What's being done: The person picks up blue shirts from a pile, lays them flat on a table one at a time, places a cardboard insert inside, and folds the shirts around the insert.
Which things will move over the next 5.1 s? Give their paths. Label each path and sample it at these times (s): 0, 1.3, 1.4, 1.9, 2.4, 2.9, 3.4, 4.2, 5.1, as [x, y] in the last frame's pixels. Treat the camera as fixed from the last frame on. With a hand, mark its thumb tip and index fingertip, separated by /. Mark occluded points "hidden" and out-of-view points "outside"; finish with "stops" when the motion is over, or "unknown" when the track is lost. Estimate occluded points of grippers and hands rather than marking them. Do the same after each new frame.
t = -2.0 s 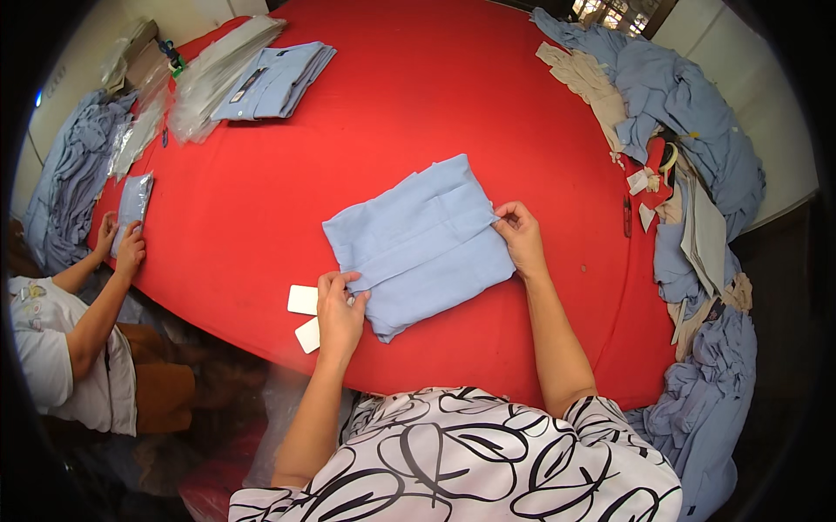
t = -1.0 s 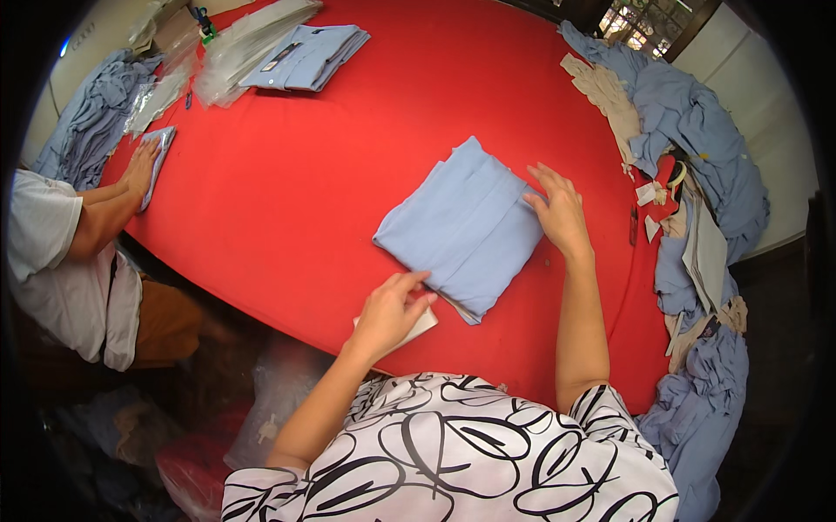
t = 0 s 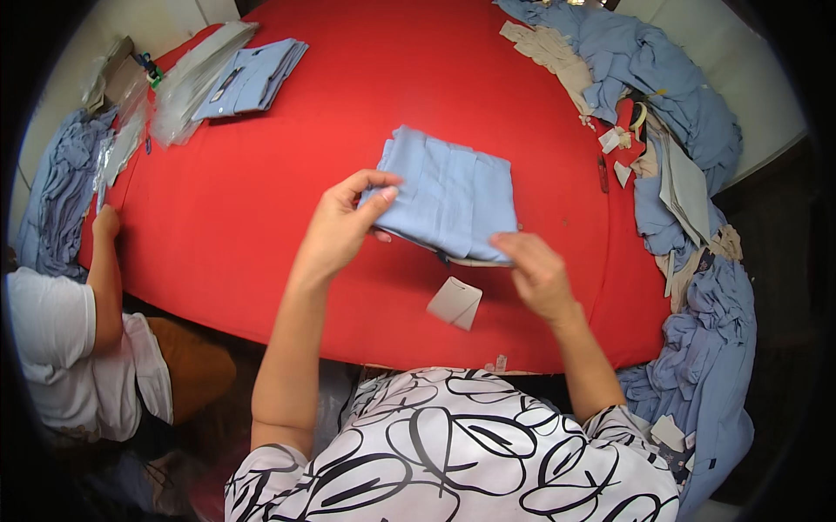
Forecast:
folded light blue shirt: [444, 196] [446, 233] [447, 231] [446, 228] [445, 226] [440, 227] [247, 94] [245, 96] [288, 60]
left hand: [395, 198]/[391, 170] [405, 153]/[397, 154] [401, 152]/[390, 147] [387, 188]/[380, 181] [393, 180]/[386, 169] [391, 186]/[399, 159] [203, 70]/[221, 44] [217, 61]/[220, 52] unknown
right hand: [519, 258]/[499, 238] [490, 158]/[493, 164] [496, 158]/[501, 158] [467, 210]/[468, 200] [499, 183]/[501, 171] [501, 183]/[493, 158] [300, 39]/[302, 20] [360, 94]/[359, 106] unknown

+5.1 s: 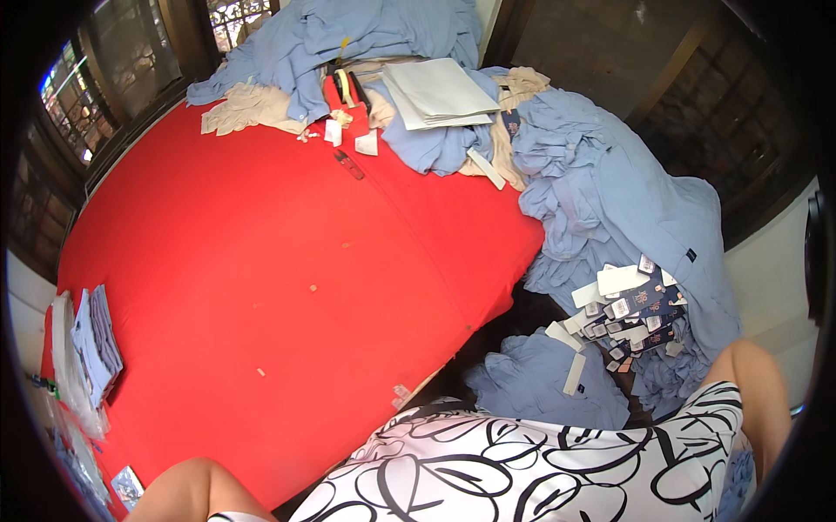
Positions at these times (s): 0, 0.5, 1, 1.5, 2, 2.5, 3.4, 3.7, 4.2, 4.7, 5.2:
light blue shirt: [647, 209] [647, 209] [647, 209] [647, 209] [647, 209] [647, 209] [647, 209] [647, 209] [649, 201] [651, 191] [289, 353]

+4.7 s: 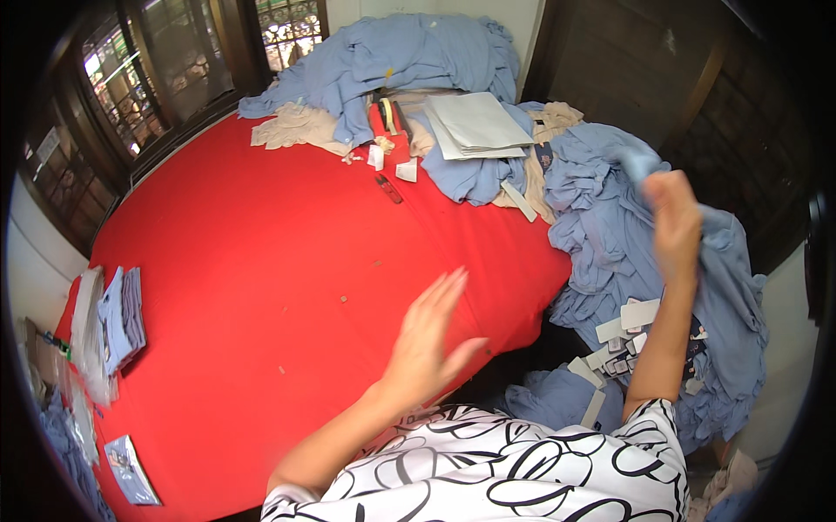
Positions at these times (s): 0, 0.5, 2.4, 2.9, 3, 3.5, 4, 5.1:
light blue shirt: [679, 222] [309, 354] [192, 164] [259, 299] [263, 302] [284, 322] [289, 314] [292, 312]
left hand: [481, 340]/[463, 278] [113, 340]/[110, 323] unknown
right hand: [655, 186]/[648, 187] [442, 398]/[434, 374] outside [439, 270]/[434, 265] [449, 284]/[444, 280] [416, 275]/[413, 255] [356, 220]/[350, 203] [324, 190]/[325, 169]

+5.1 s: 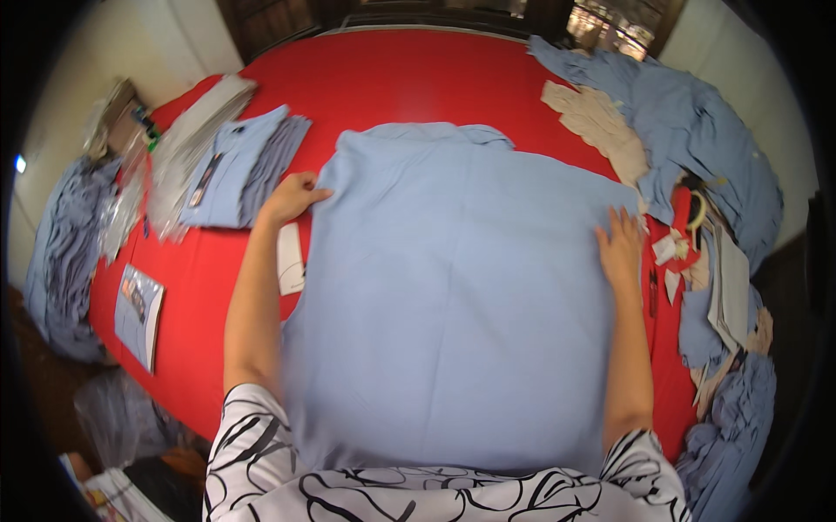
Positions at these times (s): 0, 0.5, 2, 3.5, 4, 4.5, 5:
light blue shirt: [457, 300] [458, 296] [441, 336] [441, 336] [481, 326] [417, 372] [422, 371]
cardboard insert sheet: [731, 287] [729, 286] [344, 290] [357, 273] [334, 296] [269, 302] [269, 302]
left hand: [320, 184]/[310, 185] [304, 203]/[292, 194] [262, 327]/[259, 311] [367, 296]/[334, 268] [369, 298]/[336, 268] [333, 310]/[317, 281] [334, 302]/[290, 275]
right hand: [598, 231]/[612, 209] [726, 278]/[742, 272] [410, 237]/[404, 221] [421, 222]/[410, 209] [473, 140]/[483, 116] [344, 256]/[340, 219] [350, 267]/[352, 231]

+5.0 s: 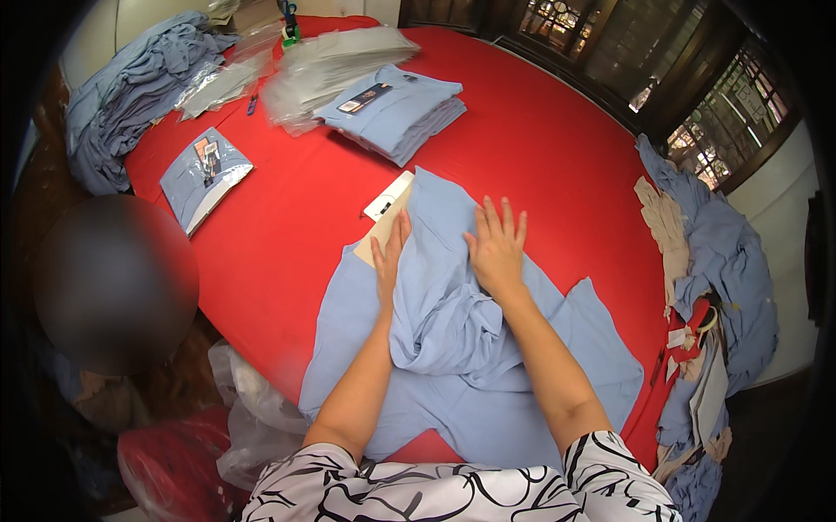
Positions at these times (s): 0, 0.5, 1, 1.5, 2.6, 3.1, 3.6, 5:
light blue shirt: [470, 352] [473, 355] [469, 349] [465, 346] [478, 346] [495, 362] stops
left hand: [441, 258]/[419, 217] [426, 263]/[426, 235] [408, 252]/[414, 232] [409, 259]/[415, 242] [395, 257]/[419, 232] [397, 258]/[415, 236] [389, 270]/[412, 240] [382, 266]/[409, 244]
right hand: [464, 237]/[479, 211] [459, 254]/[467, 219] [477, 239]/[480, 223] [434, 182]/[438, 183] [552, 272]/[548, 253] [666, 398]/[669, 393] [638, 356]/[641, 366] [592, 456]/[608, 452]

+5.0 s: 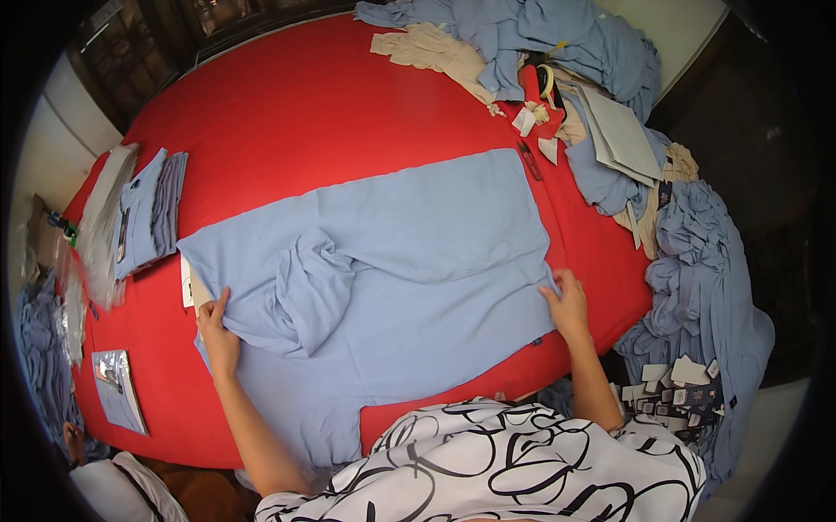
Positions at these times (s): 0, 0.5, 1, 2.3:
light blue shirt: [385, 294] [367, 297] [355, 297] [371, 304]
right hand: [550, 286]/[563, 269] [482, 178]/[493, 154] [354, 223]/[354, 197] [391, 232]/[384, 210]

